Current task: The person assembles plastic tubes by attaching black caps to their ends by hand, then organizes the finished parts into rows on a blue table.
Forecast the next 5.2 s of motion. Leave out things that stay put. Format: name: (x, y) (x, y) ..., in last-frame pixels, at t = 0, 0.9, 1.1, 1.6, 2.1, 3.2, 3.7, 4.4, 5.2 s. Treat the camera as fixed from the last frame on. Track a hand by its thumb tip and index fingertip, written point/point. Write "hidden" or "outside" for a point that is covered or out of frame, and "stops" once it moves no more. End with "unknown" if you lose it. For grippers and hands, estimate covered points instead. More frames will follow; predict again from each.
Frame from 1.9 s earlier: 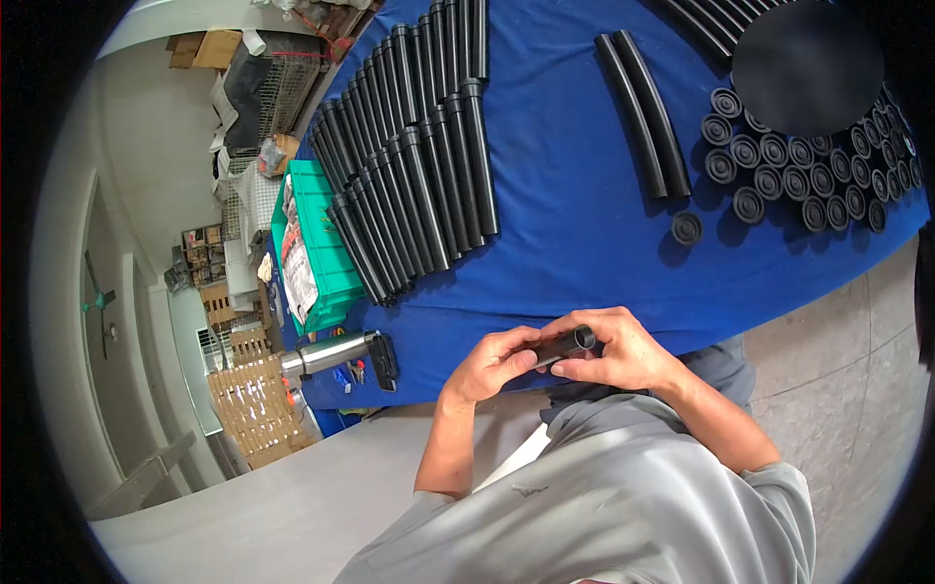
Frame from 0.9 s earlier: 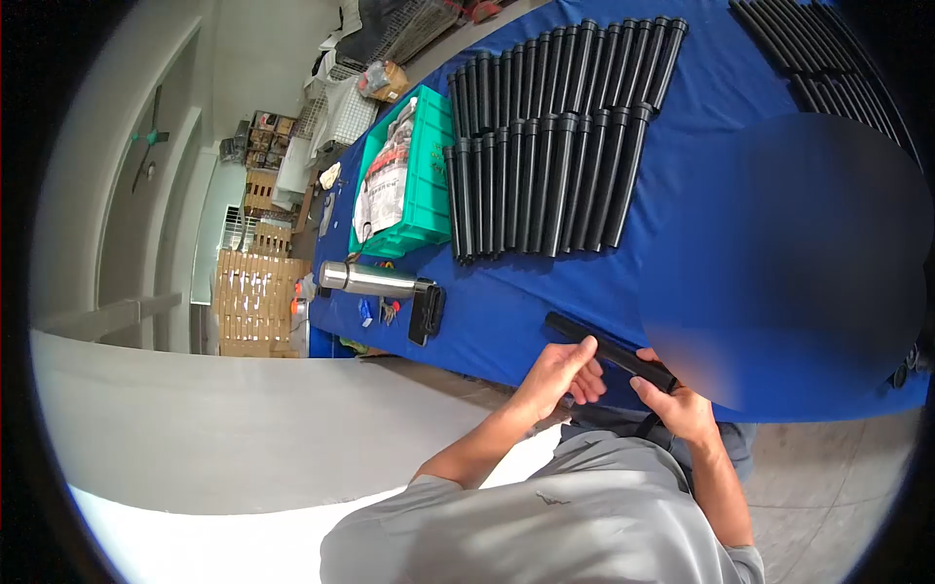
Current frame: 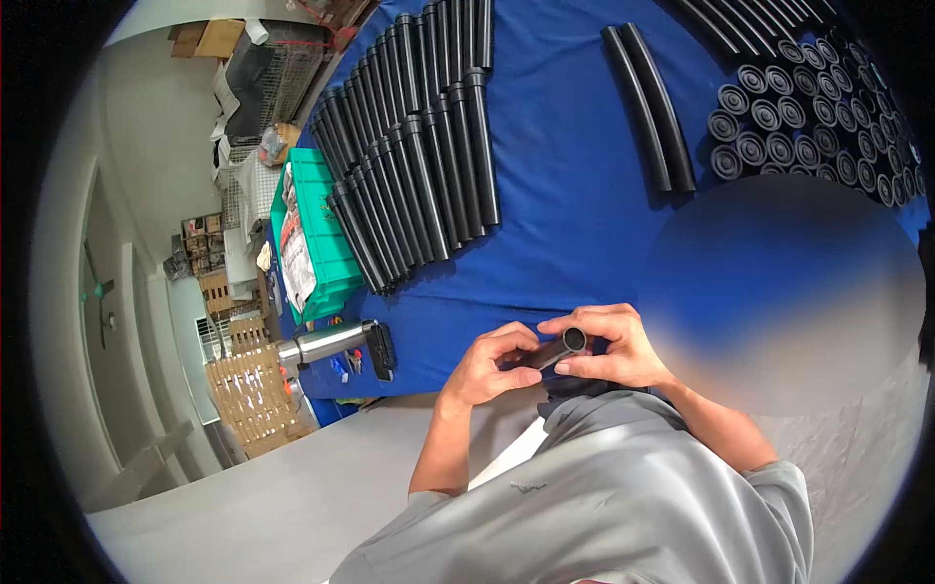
black plastic tube: (552, 352) (550, 362) (546, 364) (547, 355) (502, 314) (459, 292) (479, 284) (478, 282) (509, 290)
black round end cap: (689, 223) (689, 223) (689, 223) (689, 223) (689, 223) (581, 263) (580, 264) (574, 267) (606, 281)
left hand: (540, 375)/(537, 352) (532, 379)/(545, 367) (526, 371)/(543, 359) (543, 376)/(540, 345) (524, 335)/(546, 326) (488, 290)/(493, 266) (502, 283)/(505, 262) (504, 281)/(508, 261) (496, 297)/(499, 275)
right hand: (561, 371)/(545, 331) (559, 382)/(549, 345) (558, 384)/(549, 349) (556, 370)/(557, 341) (564, 316)/(561, 307) (582, 281)/(578, 244) (576, 282)/(569, 249) (573, 285)/(564, 254) (585, 299)/(582, 269)

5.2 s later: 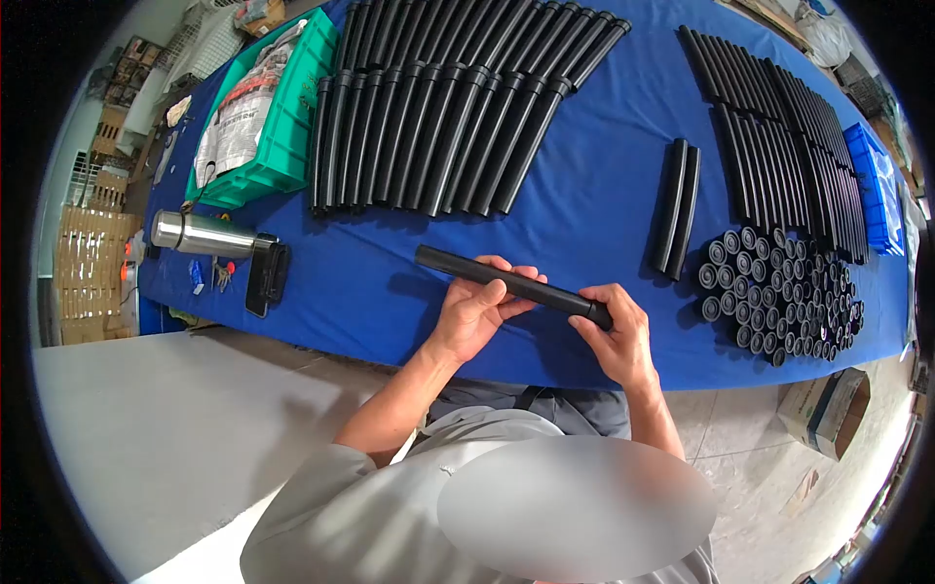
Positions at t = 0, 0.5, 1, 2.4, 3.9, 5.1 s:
black round end cap: (599, 314) (598, 318) (597, 326) (583, 342) stops
right hand: (573, 321)/(585, 296) (573, 326)/(582, 300) (570, 329)/(581, 302) (558, 339)/(565, 314) stops

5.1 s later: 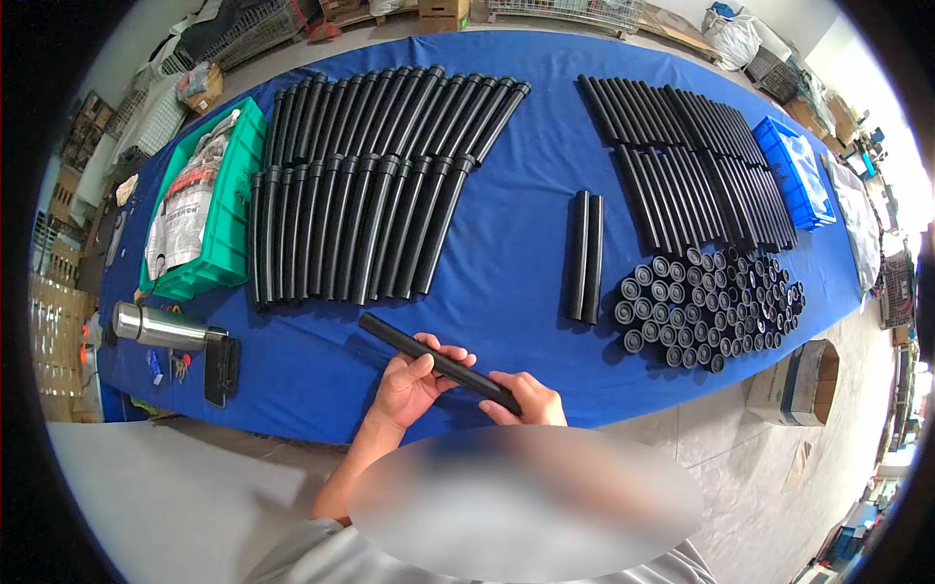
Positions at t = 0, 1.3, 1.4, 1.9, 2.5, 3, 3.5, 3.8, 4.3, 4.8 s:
black plastic tube: (438, 361) (440, 361) (440, 361) (438, 361) (438, 363) (433, 359) (436, 359) (449, 373) (479, 393) (443, 106)
black round end cap: (513, 401) (516, 398) (517, 397) (512, 397) (514, 399) (511, 390) (518, 386) (539, 385) (546, 367) (475, 69)
left hand: (428, 357)/(435, 343) (426, 354)/(434, 342) (427, 355)/(434, 342) (428, 357)/(430, 343) (429, 363)/(431, 345) (426, 355)/(434, 340) (425, 358)/(430, 341) (372, 362)/(398, 353) (476, 417)/(466, 399) (452, 117)/(430, 112)
right hand: (487, 403)/(494, 373) (490, 404)/(495, 373) (488, 408)/(490, 386) (489, 401)/(495, 374) (486, 406)/(490, 382) (496, 386)/(501, 363) (496, 391)/(501, 368) (511, 394)/(513, 372) (527, 391)/(534, 333) (526, 378)/(534, 342)

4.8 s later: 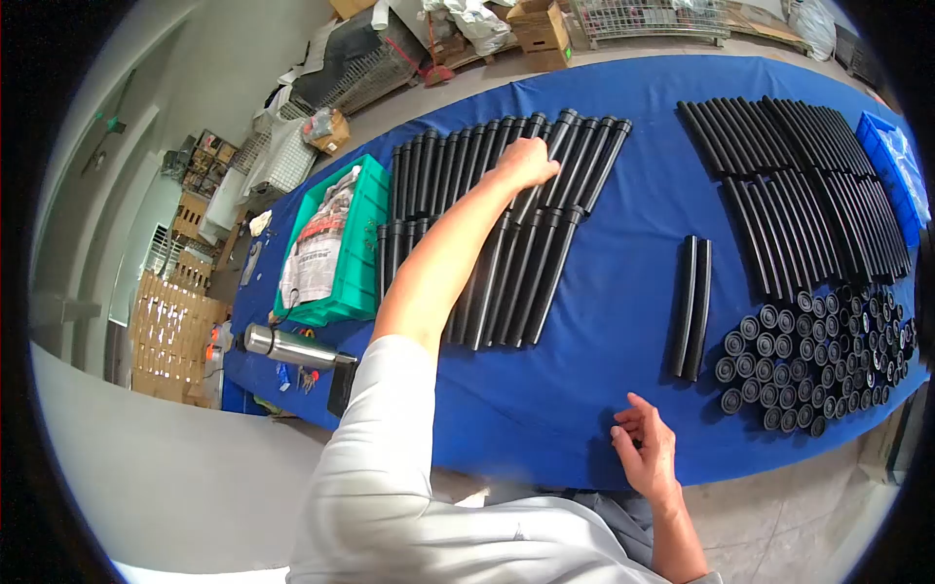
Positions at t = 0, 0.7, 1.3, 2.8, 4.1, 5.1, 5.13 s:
black plastic tube: (687, 307) (687, 307) (687, 307) (642, 304) (587, 387) (536, 437) (533, 435)
black round end cap: (730, 401) (730, 401) (730, 401) (730, 401) (665, 411) (637, 345) (637, 345)
left hand: (556, 167)/(536, 163) (548, 154)/(537, 125) (554, 137)/(522, 121) (656, 317)/(660, 280) (591, 401)/(600, 382) (524, 450)/(548, 431) (523, 448)/(545, 431)
right hand: (616, 431)/(629, 397) (617, 431)/(622, 410) (616, 429)/(620, 411) (638, 431)/(647, 424) (658, 425)/(675, 396) (609, 419)/(604, 408) (609, 419)/(603, 409)

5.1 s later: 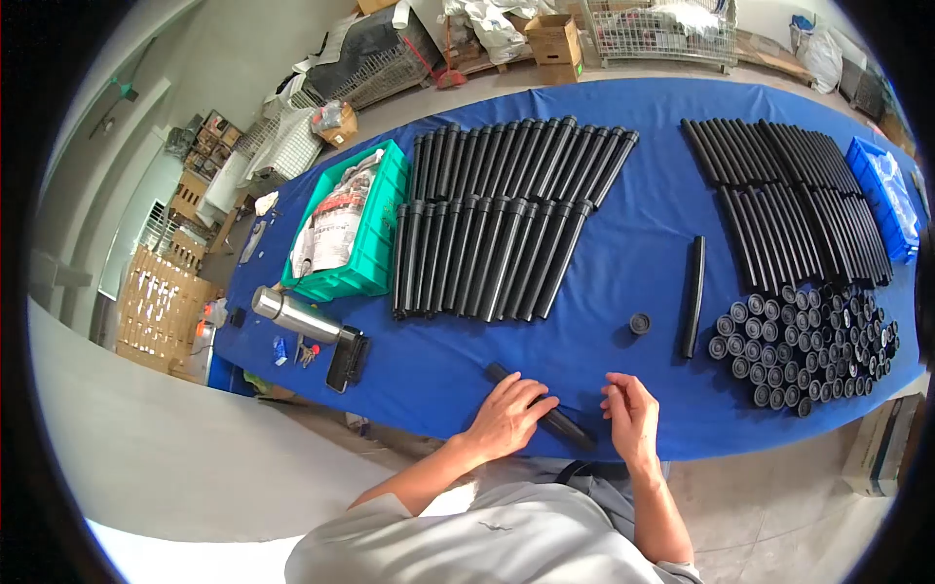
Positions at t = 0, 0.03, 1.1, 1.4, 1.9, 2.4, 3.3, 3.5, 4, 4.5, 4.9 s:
black plastic tube: (542, 407) (540, 405) (588, 418) (591, 419) (563, 382) (561, 410) (582, 420) (587, 416) (584, 417) (585, 420) (557, 405)
left hand: (530, 420)/(556, 399) (530, 417)/(553, 399) (565, 437)/(565, 419) (563, 428)/(563, 421) (551, 396)/(559, 373) (542, 416)/(544, 437) (554, 433)/(556, 416) (564, 420)/(568, 402) (562, 427)/(563, 403) (568, 435)/(569, 418) (545, 407)/(564, 387)
right hand: (614, 387)/(609, 377) (614, 388)/(608, 378) (594, 433)/(594, 407) (596, 432)/(595, 406) (585, 442)/(594, 395) (582, 433)/(590, 411) (597, 436)/(594, 409) (597, 432)/(596, 403) (593, 434)/(595, 409) (593, 432)/(596, 407) (582, 444)/(588, 402)

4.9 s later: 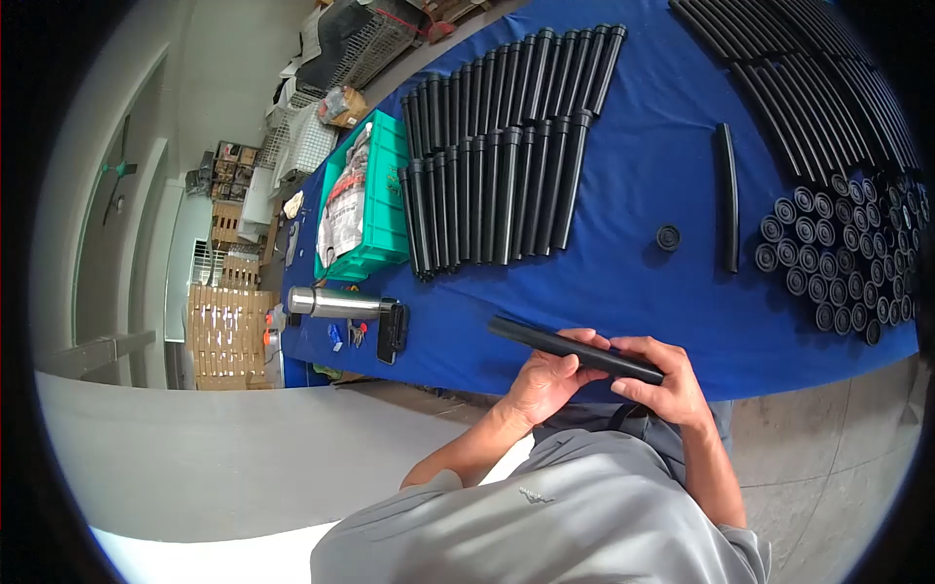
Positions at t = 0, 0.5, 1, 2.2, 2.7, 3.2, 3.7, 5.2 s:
black plastic tube: (576, 350) (590, 352) (600, 352) (537, 309) (537, 313) (537, 314) (555, 312) (556, 318)
black round end cap: (668, 237) (668, 237) (668, 237) (627, 326) (628, 332) (625, 334) (647, 338) (643, 343)
left hand: (564, 353)/(587, 326) (561, 355)/(587, 337) (591, 363)/(613, 333) (562, 320)/(561, 297) (572, 325)/(566, 304) (574, 325)/(570, 306) (548, 316)/(552, 288) (561, 326)/(562, 305)
right hand: (612, 393)/(616, 341) (619, 379)/(619, 347) (619, 385)/(622, 350) (612, 342)/(617, 312) (614, 344)/(617, 314) (614, 344)/(614, 315) (625, 350)/(634, 326) (614, 354)/(625, 325)

